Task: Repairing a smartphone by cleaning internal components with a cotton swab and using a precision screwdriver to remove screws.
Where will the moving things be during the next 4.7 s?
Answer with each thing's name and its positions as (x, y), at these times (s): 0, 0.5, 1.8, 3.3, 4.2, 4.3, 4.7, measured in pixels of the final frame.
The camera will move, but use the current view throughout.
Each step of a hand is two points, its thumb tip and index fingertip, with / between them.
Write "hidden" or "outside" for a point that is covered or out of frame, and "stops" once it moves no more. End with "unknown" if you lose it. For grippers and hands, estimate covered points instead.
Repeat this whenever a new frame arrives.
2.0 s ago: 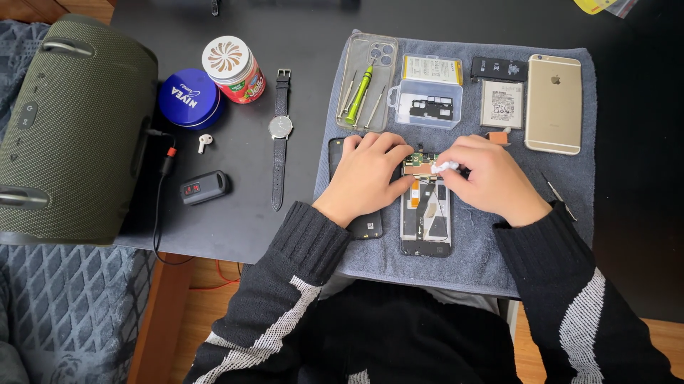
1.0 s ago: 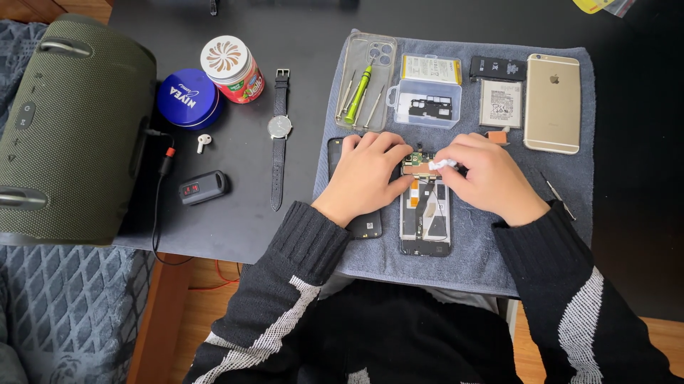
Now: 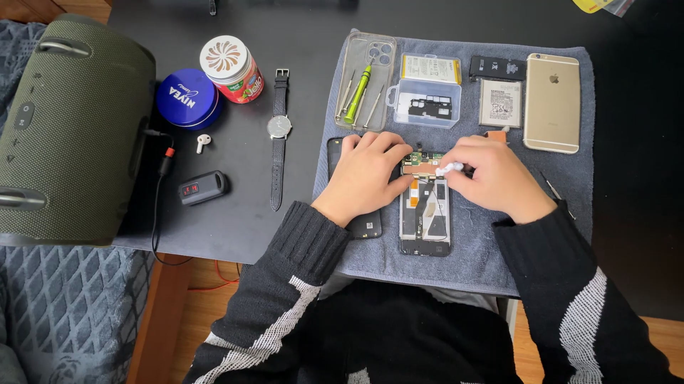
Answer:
white cleaning wad: (449, 169) (452, 169) (451, 165) (427, 165) stops
right hand: (450, 170)/(443, 169) (456, 168)/(446, 169) (453, 168)/(443, 165) (429, 163)/(420, 162) (427, 169)/(420, 171) (427, 170)/(420, 171) (431, 166)/(422, 168)

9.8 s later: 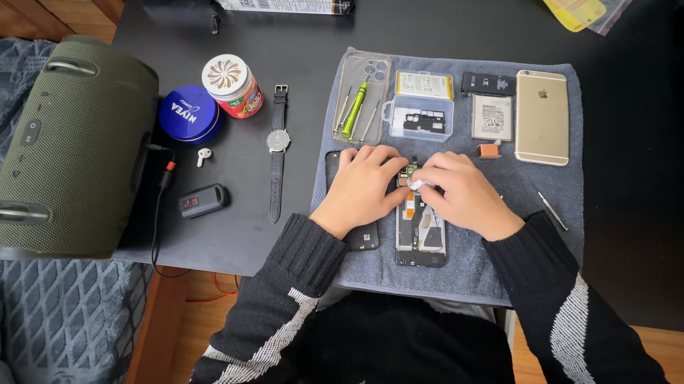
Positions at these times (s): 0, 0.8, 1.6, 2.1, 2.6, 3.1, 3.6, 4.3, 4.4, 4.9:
white cleaning wad: (416, 183) (421, 186) (444, 166) (484, 165) (484, 180) (484, 180) (484, 180) hidden hidden hidden
tiny black camera module: (414, 159) (414, 159) (414, 159) (414, 159) (414, 159) (414, 159) (418, 162) (424, 167) (425, 166) (418, 178)
left hand: (404, 190)/(405, 165) (404, 190)/(405, 165) (404, 190)/(404, 165) (401, 190)/(405, 166) (402, 192)/(407, 164) (401, 178)/(404, 165) (411, 164)/(414, 157) (420, 171)/(421, 164) (422, 174)/(422, 165) (397, 162)/(402, 158)
right hand: (422, 182)/(414, 183) (426, 186)/(417, 187) (447, 166)/(439, 166) (489, 171)/(490, 170) (504, 150)/(496, 144) (466, 167)/(460, 165) (486, 175)/(484, 160) (431, 169)/(427, 167) (433, 168)/(429, 167) (426, 170)/(425, 178)

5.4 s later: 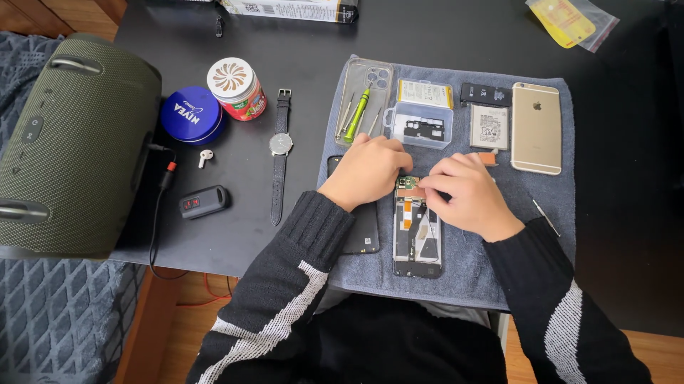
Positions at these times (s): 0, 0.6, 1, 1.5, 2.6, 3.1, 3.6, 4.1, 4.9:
black plastic motherboard cover: (424, 129) (424, 129) (424, 129) (424, 129) (424, 129) (424, 132) (434, 161) (419, 196) (420, 193)
left hand: (398, 164)/(405, 176) (397, 165)/(405, 177) (397, 165)/(405, 177) (398, 167)/(405, 176) (409, 131)/(417, 118) (406, 125)/(409, 114) (419, 148)/(418, 153) (410, 185)/(406, 191) (404, 205)/(405, 185)
right hand: (426, 185)/(424, 191) (425, 187)/(425, 195) (425, 189)/(422, 186) (427, 189)/(418, 183) (477, 155)/(470, 150) (480, 157)/(472, 153) (459, 166)/(456, 154) (439, 207)/(436, 181) (439, 211)/(436, 182)

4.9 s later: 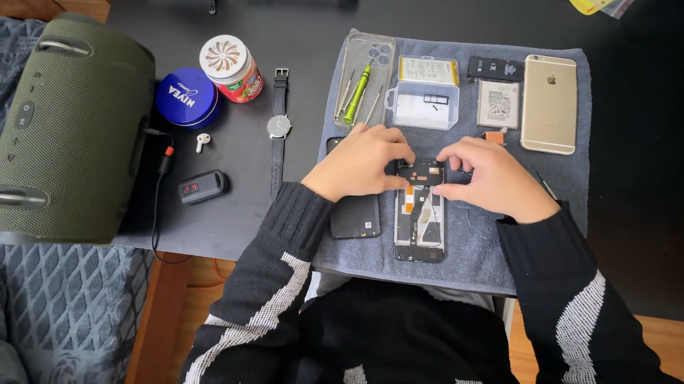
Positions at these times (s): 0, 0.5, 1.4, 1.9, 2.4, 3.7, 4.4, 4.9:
thin silver precision screwdriver: hidden hidden (471, 176) (474, 173) (466, 176) (471, 85) (467, 94) (455, 132)
left hand: (405, 187)/(407, 166) (407, 184)/(407, 169) (406, 184)/(414, 159) (401, 171)/(410, 152) stops
right hand: (443, 193)/(440, 163) (442, 187)/(437, 167) (461, 156)/(461, 137) (470, 180)/(469, 180) (469, 180)/(476, 187) (485, 79)/(475, 79) (486, 82)/(473, 86) (469, 120)/(458, 128)

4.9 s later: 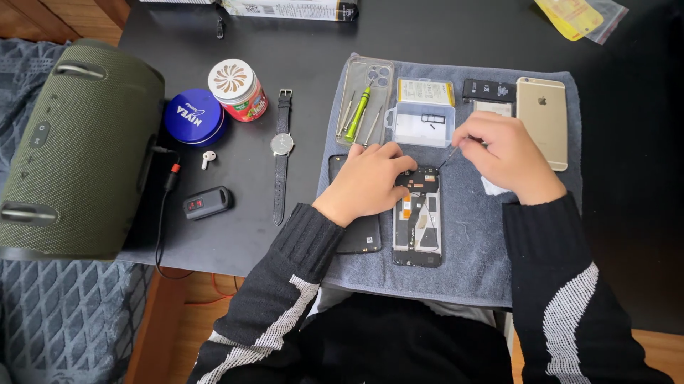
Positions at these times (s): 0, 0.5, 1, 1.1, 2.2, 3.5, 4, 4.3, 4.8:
right hand: (466, 139)/(456, 147) (464, 140)/(455, 148) (464, 140)/(453, 148) (464, 141)/(453, 148) (465, 140)/(454, 146) (466, 139)/(458, 145) (467, 139)/(459, 148) (466, 140)/(456, 147) (451, 147)/(447, 152)

